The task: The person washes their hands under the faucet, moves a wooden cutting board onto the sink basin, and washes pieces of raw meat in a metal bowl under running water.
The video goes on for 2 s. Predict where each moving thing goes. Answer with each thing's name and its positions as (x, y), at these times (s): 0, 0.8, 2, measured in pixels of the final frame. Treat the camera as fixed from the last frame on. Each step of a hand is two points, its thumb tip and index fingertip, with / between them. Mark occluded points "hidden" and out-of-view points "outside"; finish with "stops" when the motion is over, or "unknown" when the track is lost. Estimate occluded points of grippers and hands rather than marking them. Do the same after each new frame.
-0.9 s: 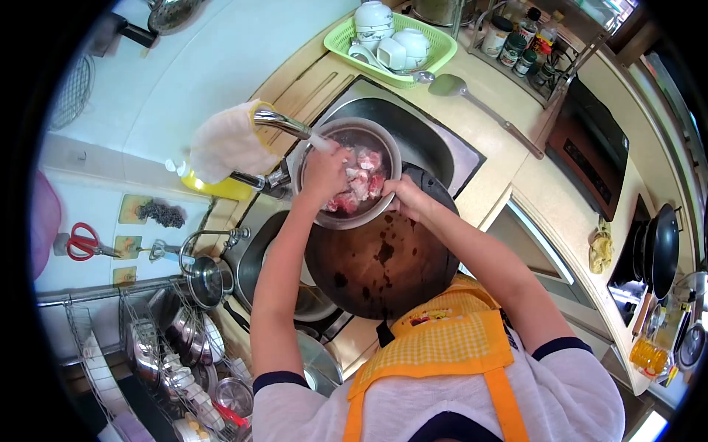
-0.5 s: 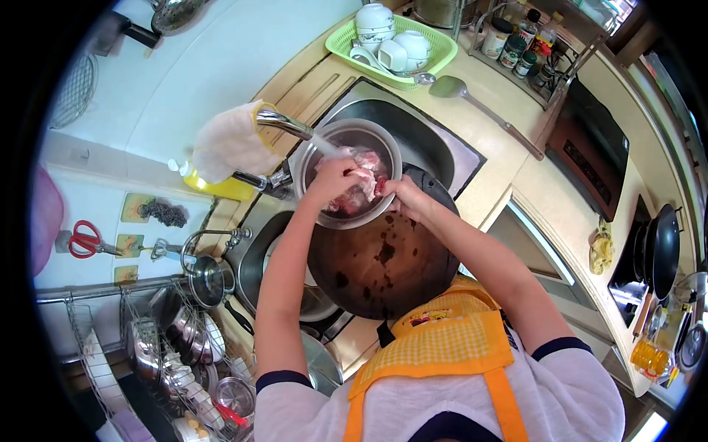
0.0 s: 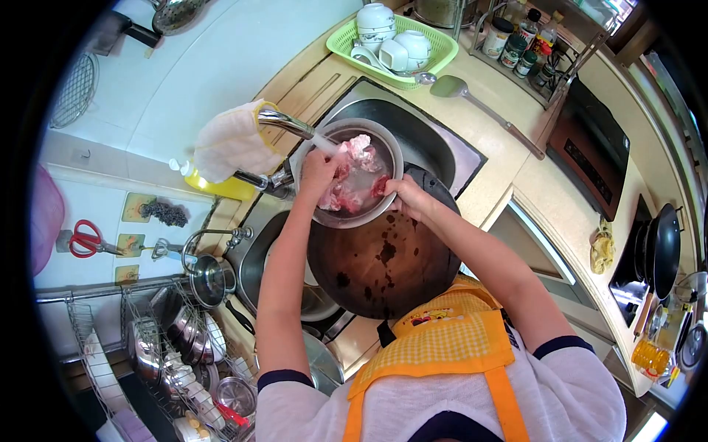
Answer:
round metal bowl: (350, 173) (350, 173) (360, 162)
left hand: (342, 154)/(338, 158) (325, 150)/(323, 148) (297, 176)/(297, 164)
right hand: (383, 190)/(377, 179) (385, 189)/(377, 179) (395, 177)/(389, 172)

